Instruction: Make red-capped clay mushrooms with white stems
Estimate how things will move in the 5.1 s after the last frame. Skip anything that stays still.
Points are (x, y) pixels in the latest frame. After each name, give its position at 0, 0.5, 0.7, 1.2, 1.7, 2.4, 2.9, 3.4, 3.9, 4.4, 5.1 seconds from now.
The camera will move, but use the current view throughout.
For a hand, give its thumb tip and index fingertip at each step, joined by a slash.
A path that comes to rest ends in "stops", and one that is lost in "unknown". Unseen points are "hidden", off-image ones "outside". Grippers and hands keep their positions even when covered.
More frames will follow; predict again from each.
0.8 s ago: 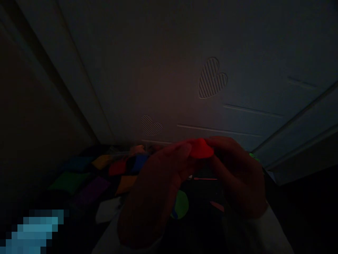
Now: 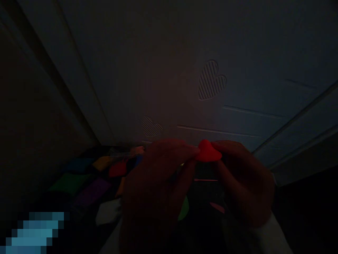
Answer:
red clay mushroom cap: (208, 152) (211, 155) (210, 155) (207, 157) (208, 157) (219, 159) (236, 193) stops
left hand: (196, 162)/(201, 153) (200, 169)/(200, 151) (196, 168)/(194, 151) (196, 167)/(196, 151) (194, 167)/(204, 153) (193, 167)/(205, 153) (214, 187)/(220, 171) (219, 197)/(226, 179) (215, 190)/(225, 178) (218, 195)/(227, 177) (216, 194)/(226, 184)
right hand: (213, 160)/(211, 146) (218, 165)/(220, 152) (217, 167)/(216, 154) (216, 171)/(215, 160) (213, 174)/(215, 163) (224, 174)/(232, 161) (232, 193)/(237, 168) (228, 191)/(235, 166) (229, 191)/(234, 166) (229, 189)/(233, 165) (228, 191)/(231, 167)

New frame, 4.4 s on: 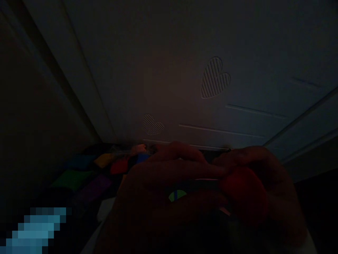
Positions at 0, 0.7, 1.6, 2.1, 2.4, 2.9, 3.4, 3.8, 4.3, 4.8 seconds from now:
red clay mushroom cap: (244, 195) (244, 195) (221, 185) (221, 184) (219, 183) (219, 180) (220, 176) (231, 185) (237, 191) (240, 193)
left hand: (224, 195)/(234, 176) (221, 194)/(233, 184) (213, 176)/(214, 176) (206, 175)/(212, 174) (200, 156)/(205, 166) (201, 157)/(207, 167) (202, 160)/(206, 153) (219, 183)/(226, 171) (221, 183)/(224, 176) (221, 186)/(227, 180)
right hand: (236, 189)/(240, 165) (235, 191)/(238, 166) (223, 181)/(230, 164) (219, 180)/(226, 163) (219, 178)/(226, 161) (217, 176)/(225, 160) (219, 171)/(225, 158) (225, 180)/(231, 161) (230, 188)/(237, 162) (229, 187)/(237, 163)

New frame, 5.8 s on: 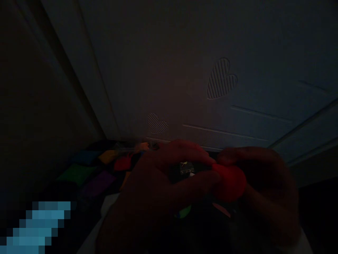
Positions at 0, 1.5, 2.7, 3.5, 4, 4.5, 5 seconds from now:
red clay mushroom cap: (229, 183) (227, 180) (176, 162) (183, 172) (185, 175) stops
left hand: (218, 177)/(216, 166) (216, 165)/(226, 164) unknown
right hand: (230, 180)/(239, 160) (231, 185)/(262, 158) (186, 173)/(177, 159) (191, 180)/(188, 166) (191, 185)/(188, 170) (192, 187)/(189, 172) (197, 187)/(195, 179)

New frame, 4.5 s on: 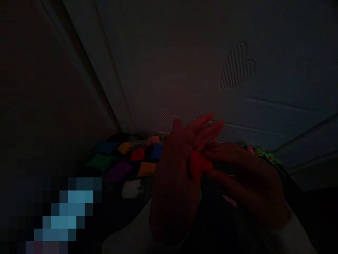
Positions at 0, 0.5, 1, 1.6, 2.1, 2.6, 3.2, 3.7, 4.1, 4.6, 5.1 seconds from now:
red clay mushroom cap: (200, 165) (201, 163) (231, 144) (227, 142) (227, 142) (228, 144) (227, 144) (232, 138) (239, 142) (230, 140) (229, 140)
left hand: (179, 120)/(216, 116) (184, 119)/(212, 117) (237, 153)/(237, 142) (233, 151)/(235, 146) (232, 150)/(233, 143) (234, 151)/(235, 145) (230, 152)/(236, 145) (233, 151)/(238, 142) (247, 149)/(246, 130) (238, 147)/(243, 143) (234, 149)/(235, 141)
right hand: (206, 176)/(203, 161) (211, 175)/(209, 167) (239, 166)/(245, 151) (242, 165)/(243, 153) (239, 163)/(243, 151) (239, 163)/(239, 147) (242, 165)/(239, 148) (247, 161)/(248, 140) (248, 162)/(244, 142) (240, 163)/(239, 145) (238, 163)/(239, 149)

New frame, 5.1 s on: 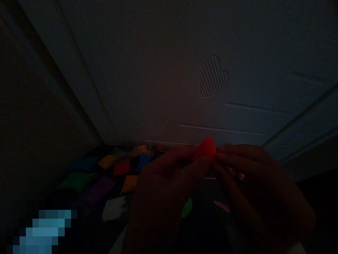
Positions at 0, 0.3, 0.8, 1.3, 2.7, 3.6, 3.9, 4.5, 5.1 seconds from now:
red clay mushroom cap: (205, 150) (206, 149) (204, 148) (209, 153) (233, 135) (219, 147) (218, 147) (213, 141) (185, 135)
white clay stem: hidden hidden hidden (192, 176) (197, 146) (207, 154) (206, 153) (211, 153) (186, 144)
right hand: (216, 171)/(214, 159) (220, 171)/(219, 159) (217, 168)/(216, 152) (220, 165)/(218, 152) (243, 132)/(238, 131) (224, 145)/(222, 143) (223, 146)/(221, 143) (232, 139)/(225, 131) (223, 140)/(216, 134)

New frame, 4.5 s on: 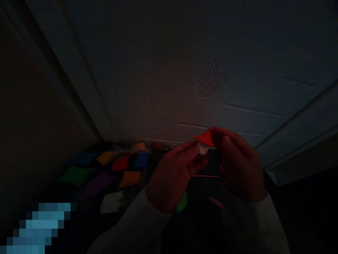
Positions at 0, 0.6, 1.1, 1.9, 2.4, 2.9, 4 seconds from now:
red clay mushroom cap: (206, 139) (181, 134) (199, 142) (203, 143) (207, 144) (205, 145) (193, 136)
white clay stem: (203, 149) (182, 141) (195, 150) (194, 144) (200, 149) (198, 151) (191, 144)
left hand: (199, 147)/(200, 143) (180, 142)/(180, 139) (193, 147)/(195, 142) (201, 147)/(200, 138) (199, 155)/(199, 141) (198, 154)/(200, 144) (186, 144)/(188, 142)
right hand: (224, 138)/(218, 130) (216, 138)/(210, 133) (206, 140)/(206, 133) (208, 144)/(209, 137) (213, 140)/(211, 138) (210, 142)/(209, 139) (207, 137)/(206, 135)

